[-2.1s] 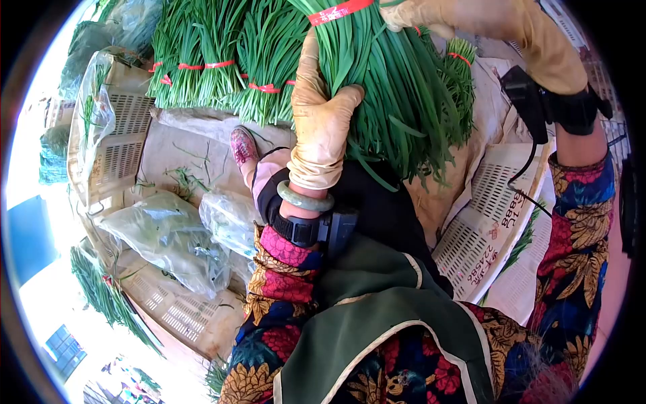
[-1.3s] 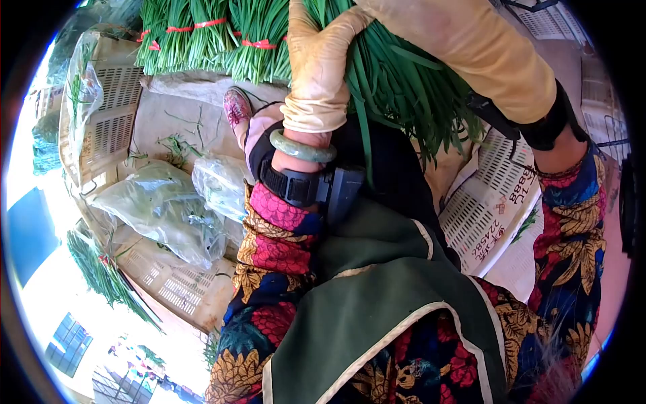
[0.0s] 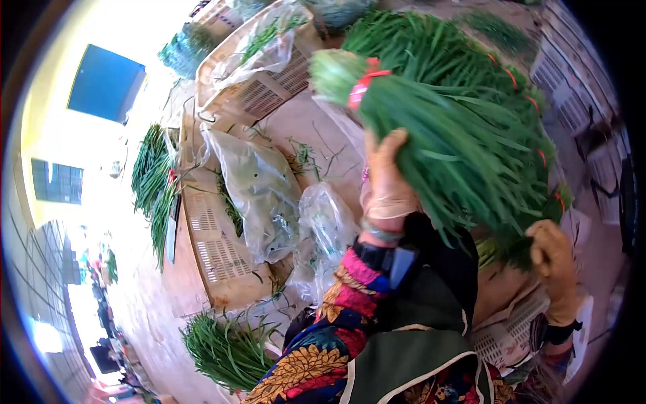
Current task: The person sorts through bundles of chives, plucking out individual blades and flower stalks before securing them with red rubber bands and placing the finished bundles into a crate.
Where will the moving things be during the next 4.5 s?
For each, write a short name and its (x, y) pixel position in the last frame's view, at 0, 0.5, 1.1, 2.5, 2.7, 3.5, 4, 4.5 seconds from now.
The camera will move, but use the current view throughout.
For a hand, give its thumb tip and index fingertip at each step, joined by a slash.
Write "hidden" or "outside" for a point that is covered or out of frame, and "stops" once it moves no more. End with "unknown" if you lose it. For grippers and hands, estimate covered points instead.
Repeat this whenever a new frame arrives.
chive bundle with red band: (439, 141) (208, 209) (244, 153) (493, 191) (500, 193) (589, 285) hidden hidden
left hand: (404, 134)/(387, 110) (189, 232)/(187, 220) (247, 174)/(220, 157) (477, 145)/(480, 136) (480, 148)/(485, 138) unknown
right hand: (541, 230)/(531, 236) (245, 32)/(252, 40) (306, 135)/(317, 80) (556, 194)/(560, 150) (555, 212)/(568, 159) unknown

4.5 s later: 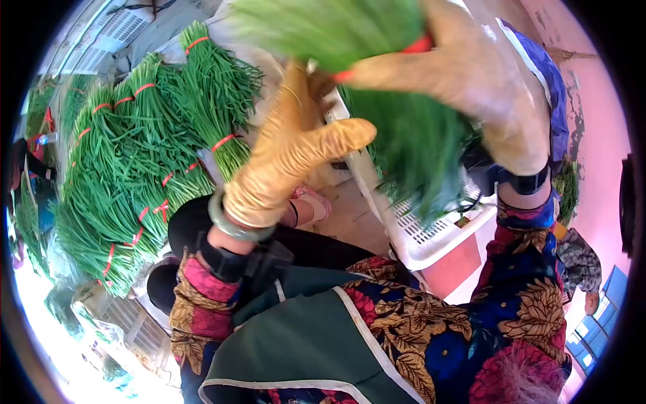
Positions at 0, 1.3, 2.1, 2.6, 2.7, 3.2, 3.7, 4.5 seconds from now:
chive bundle with red band: (389, 96) (285, 103) (426, 83) (386, 53) (386, 55) hidden hidden hidden
chive bundle with red band: (214, 123) (214, 123) (214, 123) (214, 123) (214, 123) (214, 123) (211, 121) (104, 268)
left hand: (384, 135)/(334, 41) (228, 104)/(257, 84) (362, 109)/(366, 84) (131, 149)/(150, 133) (139, 143)/(158, 129) (125, 193)/(129, 181) (125, 231)/(130, 218) (84, 292)/(77, 280)
right hand: (350, 75)/(331, 1) (398, 87)/(401, 74) (402, 53)/(418, 38) (328, 45)/(346, 36) (339, 45)/(353, 39) (230, 51)/(207, 45) (223, 143)/(215, 149) (67, 330)/(62, 312)

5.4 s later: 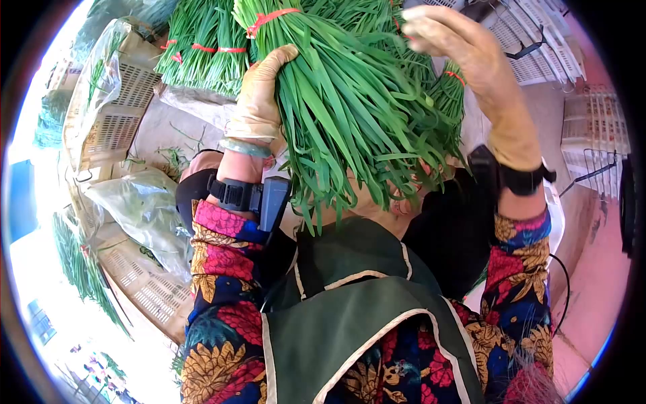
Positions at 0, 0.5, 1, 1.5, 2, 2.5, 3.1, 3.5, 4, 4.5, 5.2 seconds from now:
chive bundle with red band: (333, 101) (328, 102) (340, 92) (326, 81) (311, 79) (316, 84) (325, 83) (320, 85) stops
left hand: (291, 48)/(298, 47) (285, 57)/(294, 56) (280, 55)/(292, 53) (256, 72)/(273, 61) (268, 79)/(282, 44) (260, 92)/(278, 64) (266, 89)/(282, 64) (264, 91)/(280, 68) (269, 92)/(282, 71) (276, 89)/(288, 69) (276, 90)/(285, 72)
right hand: (429, 56)/(414, 18) (407, 113)/(406, 94) (472, 93)/(460, 71) (459, 109)/(449, 86) (493, 129)/(481, 102) (450, 155)/(428, 125) (465, 125)/(443, 103) (421, 120)/(405, 112) (412, 137)/(403, 122) (392, 119)/(383, 107) (400, 135)/(379, 106)

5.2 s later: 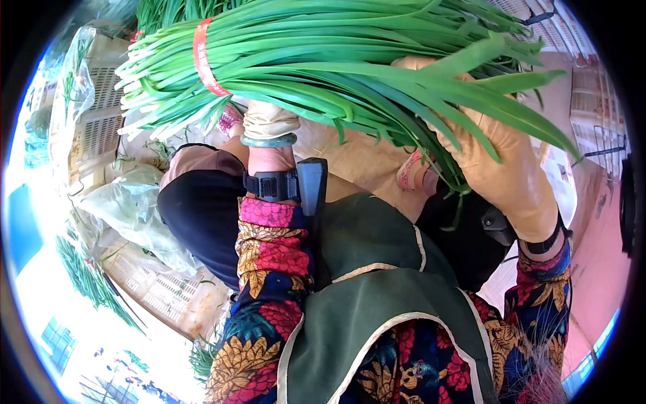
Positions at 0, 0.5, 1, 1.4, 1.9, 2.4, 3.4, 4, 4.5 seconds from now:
chive bundle with red band: (323, 63) (381, 82) (407, 131) (407, 147) (405, 134) (402, 124) (388, 123) (380, 121) (374, 125)
chive flower stalk with bud: hidden hidden hidden hidden hidden hidden hidden (511, 216) (487, 250)
left hand: (269, 69)/(278, 46) (349, 82)/(354, 62) (376, 148)/(374, 134) (362, 178)/(380, 141) (387, 163)/(418, 159) (380, 168)/(426, 147) (389, 167)/(422, 156) (383, 167)/(411, 162) (385, 177)/(412, 170)
right hand: (431, 124)/(410, 90) (559, 196)/(547, 165) (467, 185)/(456, 161) (456, 194)/(445, 175) (478, 162)/(459, 142) (458, 155)/(454, 148) (456, 170)/(453, 161) (451, 175)/(442, 173) (430, 193)/(422, 184)

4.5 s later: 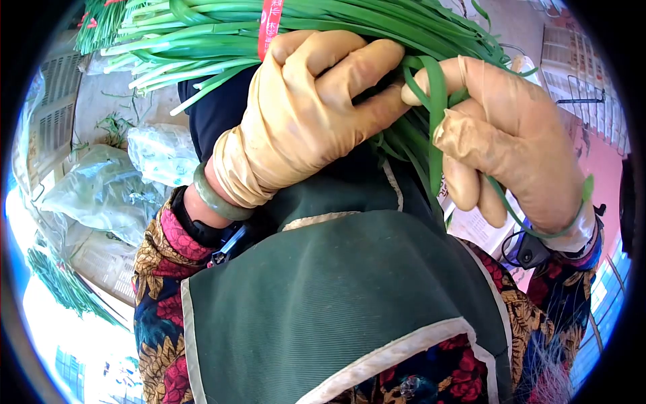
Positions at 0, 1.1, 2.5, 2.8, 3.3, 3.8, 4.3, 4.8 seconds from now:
chive bundle with red band: (328, 25) (405, 100) (439, 67) (432, 73) (411, 28) (382, 43) (388, 34) (412, 51)
chive flower stalk with bud: (535, 232) (305, 338) (552, 239) (559, 225) (591, 201) (611, 184) hidden hidden
left hand: (350, 105)/(395, 89) (389, 54)/(416, 36) (381, 63)/outside (423, 37)/outside (407, 45)/outside (388, 65)/outside (400, 59)/outside (398, 47)/outside
right hand: (437, 116)/(414, 107) (467, 94)/(461, 13) (521, 150)/(526, 120) (500, 119)/(499, 91) (522, 92)/(488, 59) (455, 21)/outside (468, 1)/outside (497, 109)/(480, 100)

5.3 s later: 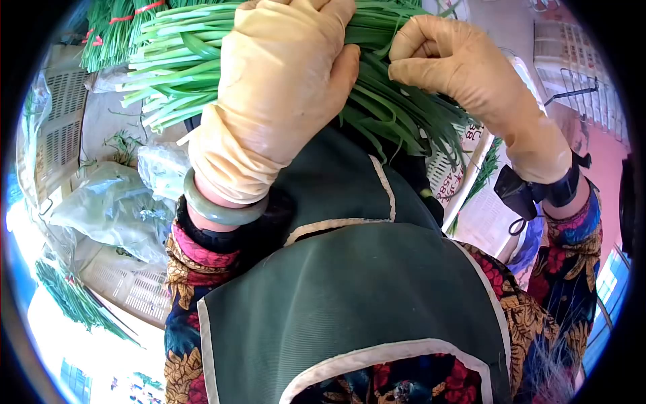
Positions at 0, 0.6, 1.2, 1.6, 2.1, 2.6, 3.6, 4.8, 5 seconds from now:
chive bundle with red band: (363, 66) (346, 53) (364, 81) (370, 94) (407, 93) (396, 97) (366, 61) (304, 75) (300, 76)
chive flower stalk with bud: hidden hidden hidden hidden hidden hidden (412, 139) outside outside
left hand: (350, 45)/outside (336, 40)/(330, 2) (348, 55)/(351, 8) (352, 57)/(361, 4) (384, 63)/(413, 13) (367, 71)/(400, 10) (364, 101)/(403, 83) (280, 82)/(266, 18) (286, 86)/(264, 19)
right hand: (393, 69)/(402, 68) (371, 58)/(378, 51) (388, 72)/(386, 75) (393, 84)/(405, 80) (488, 67)/(477, 73) (448, 117)/(453, 107) (445, 128)/(426, 155) (270, 51)/(300, 68) (287, 45)/(314, 72)

